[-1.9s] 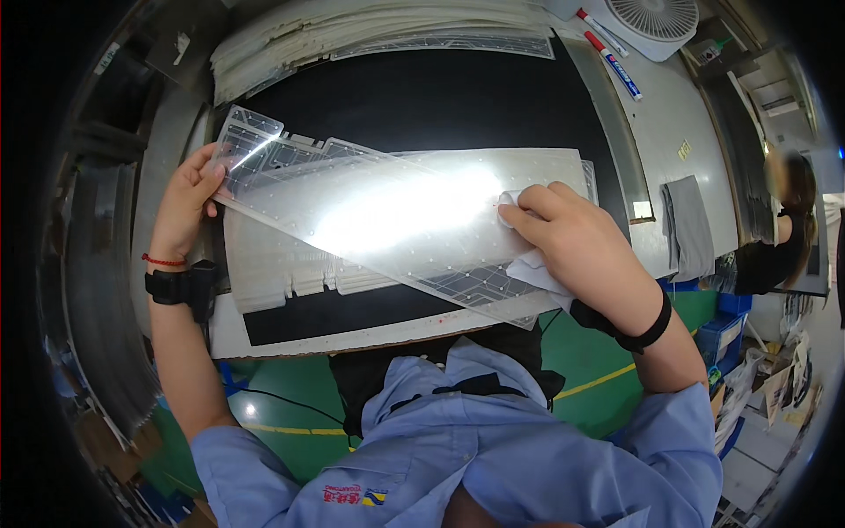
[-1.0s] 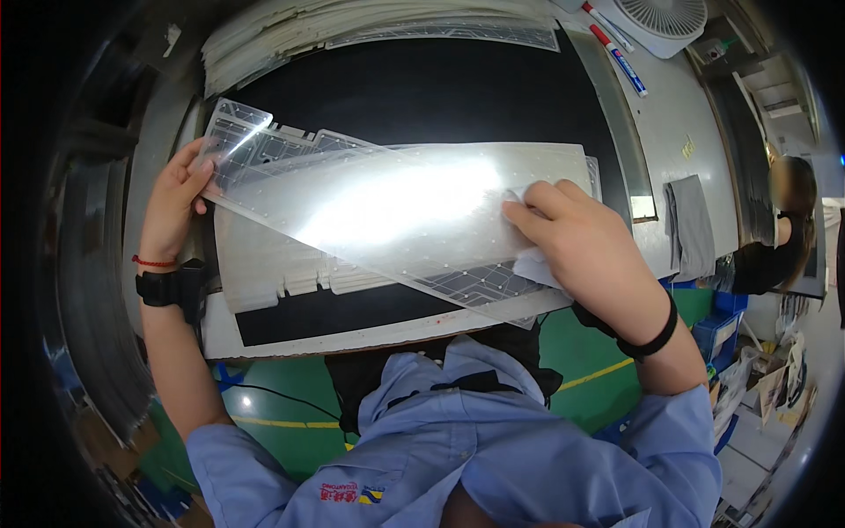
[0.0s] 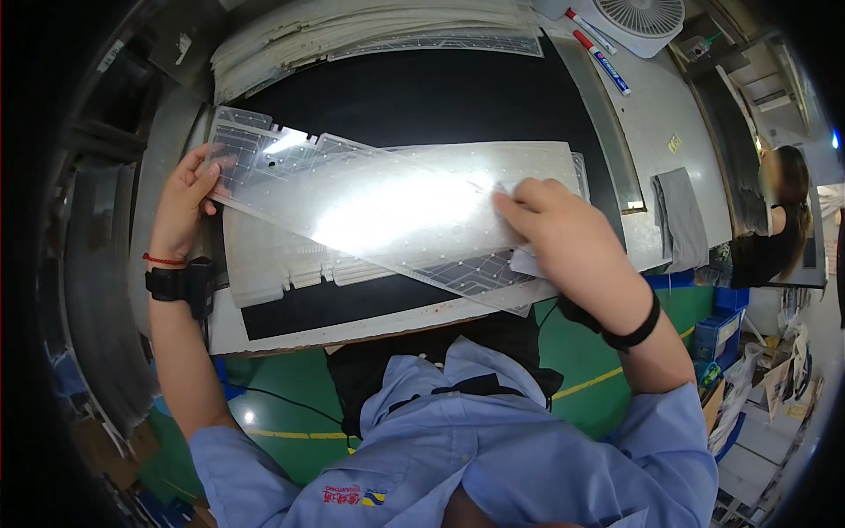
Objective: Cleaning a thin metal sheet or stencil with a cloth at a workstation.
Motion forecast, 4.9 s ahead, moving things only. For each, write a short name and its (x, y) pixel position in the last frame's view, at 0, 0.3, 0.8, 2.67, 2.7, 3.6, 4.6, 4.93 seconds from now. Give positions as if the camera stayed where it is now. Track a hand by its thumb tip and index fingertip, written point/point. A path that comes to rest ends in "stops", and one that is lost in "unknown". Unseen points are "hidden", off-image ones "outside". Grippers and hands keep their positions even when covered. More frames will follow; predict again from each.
white cleaning cloth: (527, 260) (608, 239) (597, 224) (604, 223) (612, 226) (605, 235) (289, 278) (303, 275)
clear circuit-printed sheet: (380, 214) (395, 96) (367, 112) hidden hidden hidden hidden hidden
clear circuit-printed sheet: hidden (397, 209) (397, 209) (386, 141) (387, 169) (384, 206) (428, 198) (435, 200)
left hand: (216, 164)/(224, 147) (178, 161)/(180, 148) (198, 152)/(218, 141) (209, 140)/(216, 132) (206, 141)/(211, 134) (227, 140)/(242, 134) (289, 207)/(294, 195) (296, 207)/(297, 198)
right hand: (525, 231)/(507, 205) (631, 207)/(618, 176) (616, 200)/(609, 172) (628, 195)/(625, 167) (635, 195)/(634, 167) (637, 196)/(638, 168) (304, 265)/(292, 256) (318, 270)/(308, 257)

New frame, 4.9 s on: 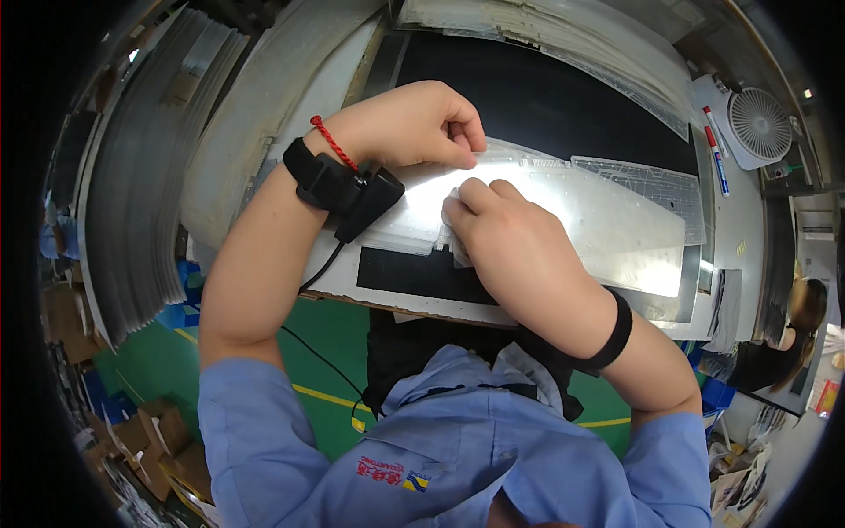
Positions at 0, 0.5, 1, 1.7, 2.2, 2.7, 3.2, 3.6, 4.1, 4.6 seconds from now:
white cleaning cloth: (454, 238) (465, 237) (464, 229) (473, 278) stops
clear circuit-printed sheet: (581, 222) (586, 220) (585, 219) (583, 161) (552, 188) (583, 53) (574, 33) hidden hidden hidden
clear circuit-printed sheet: hidden hidden hidden hidden hidden (543, 218) (543, 218) (542, 204) (544, 193) (562, 205)
left hand: (471, 167)/(469, 158) (472, 164)/(469, 157) (476, 156)/(468, 156) (441, 68)/(455, 66) (418, 54)/(435, 63) (381, 11)/(396, 12) (411, 136)/(426, 89) (414, 94)/(411, 106) (414, 96)/(415, 100) (418, 84)/(440, 75)
right hand: (476, 239)/(469, 222) (486, 241)/(478, 222) (485, 247)/(479, 224) (490, 313)/(468, 283) (484, 316)/(466, 285) (483, 319)/(465, 283) (488, 316)/(469, 281) (489, 316)/(472, 282) (492, 318)/(474, 280) (486, 315)/(466, 280)

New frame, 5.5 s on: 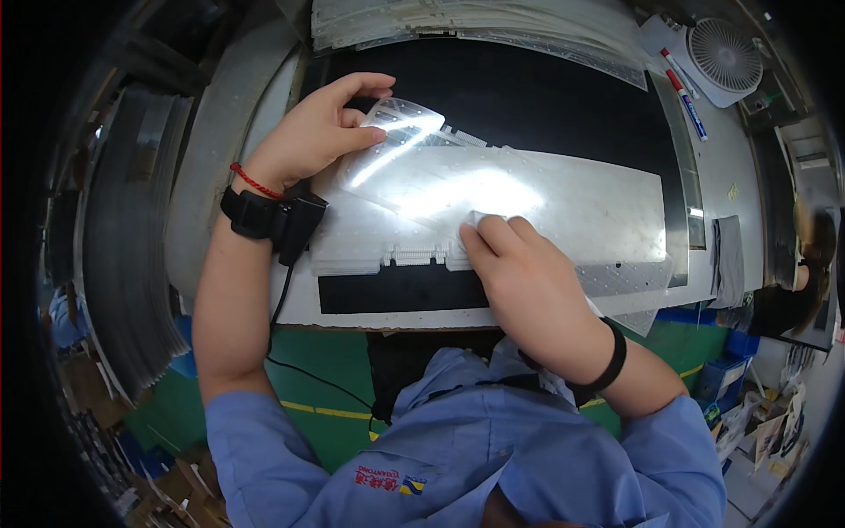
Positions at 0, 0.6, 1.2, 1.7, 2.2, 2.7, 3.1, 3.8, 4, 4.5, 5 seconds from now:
white cleaning cloth: (475, 220) (456, 232) (446, 261) (473, 267) (461, 264) (405, 260) (380, 245) (397, 258) (393, 257) (391, 269) (454, 270)
clear circuit-printed sheet: (502, 218) (509, 218) (504, 219) (508, 148) (505, 129) (484, 200) (480, 194) (485, 21) hidden hidden hidden
clear circuit-printed sheet: hidden hidden hidden hidden hidden hidden hidden (497, 200) (497, 200) (491, 181) (523, 145)
left hand: (382, 136)/(391, 84) (383, 133)/(384, 80) (384, 126)/(387, 107) (352, 74)/(359, 69) (304, 70)/(306, 55) (328, 103)/(330, 109) (318, 82)/(334, 87) (332, 129)/(340, 88) (341, 167)/(348, 125) (334, 95)/(334, 110) (324, 103)/(330, 99)
right hand: (490, 273)/(479, 243) (470, 252)/(469, 235) (459, 309)/(445, 266) (472, 328)/(463, 289) (462, 325)/(455, 288) (408, 330)/(405, 303) (388, 318)/(381, 289) (425, 324)/(392, 289) (419, 324)/(389, 285) (419, 335)/(388, 302) (468, 323)/(441, 292)

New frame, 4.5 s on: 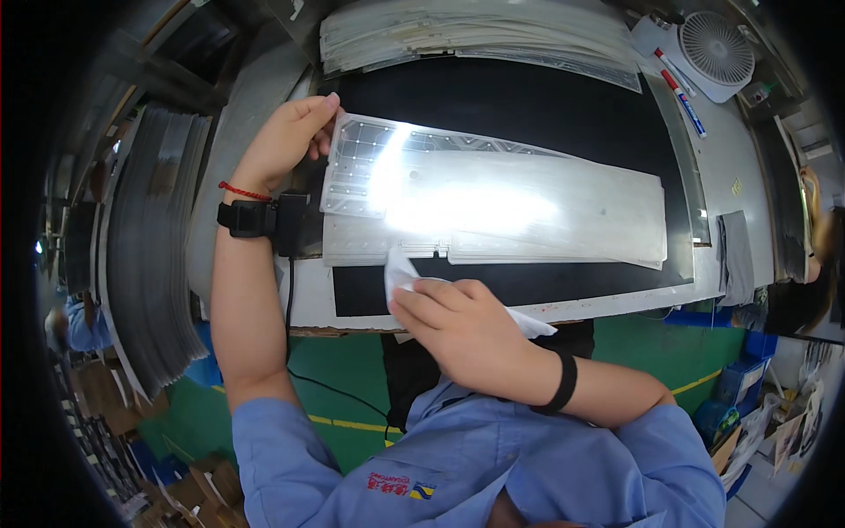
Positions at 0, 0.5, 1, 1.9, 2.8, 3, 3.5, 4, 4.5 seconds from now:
white cleaning cloth: (400, 275) (460, 275) (473, 272) (527, 188) (529, 190) (517, 188) (527, 192) (526, 195) (542, 195)
clear circuit-printed sheet: (491, 189) (514, 151) (520, 229) (517, 238) stops
left hand: (342, 114)/(343, 128) (333, 122)/(338, 119) (372, 138)/(380, 118) (389, 220)/(397, 194) (393, 213)/(397, 193) stops
right hand: (428, 338)/(397, 306) (475, 326)/(448, 295) (491, 326)/(461, 296) (541, 226)/(525, 195) (543, 229)/(531, 208) (536, 225)/(523, 201) (544, 232)/(531, 200) (547, 232)/(532, 202) (562, 229)/(540, 191)

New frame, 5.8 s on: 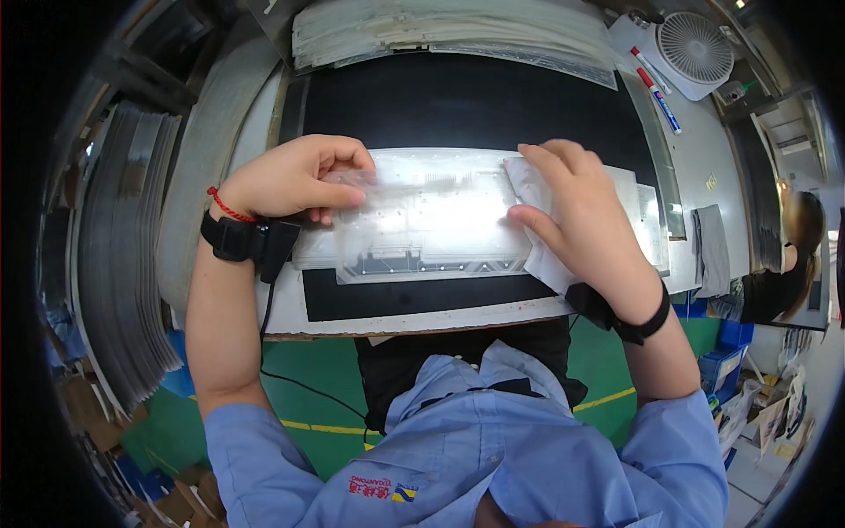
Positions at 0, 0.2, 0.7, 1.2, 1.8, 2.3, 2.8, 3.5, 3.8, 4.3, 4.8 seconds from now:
white cleaning cloth: (535, 224) (538, 256) (459, 282) (512, 255) (466, 289) (541, 299) (551, 283) (532, 286) stops
clear circuit-printed sheet: (499, 224) (498, 194) (489, 132) (487, 132) (472, 44) (447, 30) (442, 25) (455, 21) (452, 20) (453, 20) hidden
left hand: (365, 200)/(369, 185) (356, 155)/(364, 148) (314, 107)/(341, 96) (338, 108)/(346, 106) (286, 75)/(301, 67) (322, 133)/(321, 107) (314, 92)/(314, 80) (273, 57)/(279, 47) (292, 67)/(302, 66) (321, 162)/(323, 126) (332, 149)/(331, 152)
right hand: (523, 198)/(534, 172) (538, 237)/(526, 209) (500, 304)/(479, 278) (512, 196)/(497, 176) (483, 308)/(486, 264) (554, 260)/(562, 285) (541, 248)/(545, 248) (512, 275)/(524, 263) stops

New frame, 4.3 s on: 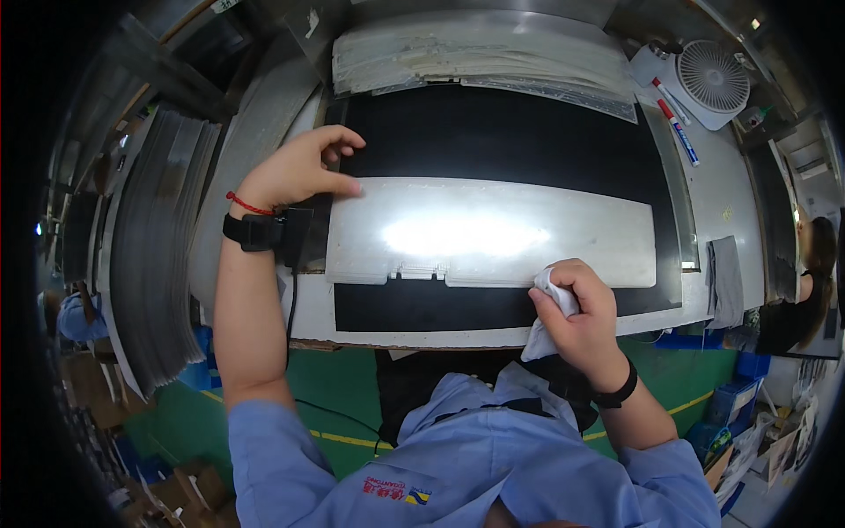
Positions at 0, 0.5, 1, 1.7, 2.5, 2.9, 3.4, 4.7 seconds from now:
white cleaning cloth: (548, 313) (545, 315) (541, 314) (507, 335) (428, 249) (424, 257) (414, 246) (411, 262)
clear circuit-printed sheet: (491, 232) (489, 222) (533, 198) (511, 238) (546, 279) (552, 281) (550, 279) (546, 278)
left hand: (355, 183)/(359, 149) (367, 172)/(366, 175) (397, 186)/(414, 186) (396, 154)/(406, 112) (413, 227)/(410, 226) stops
right hand: (532, 296)/(546, 287) (530, 299)/(544, 290) (524, 304)/(535, 292) (498, 345)/(492, 325) (449, 284)/(437, 257) (444, 286)/(439, 266) (442, 279)/(425, 253) (442, 296)/(426, 264)

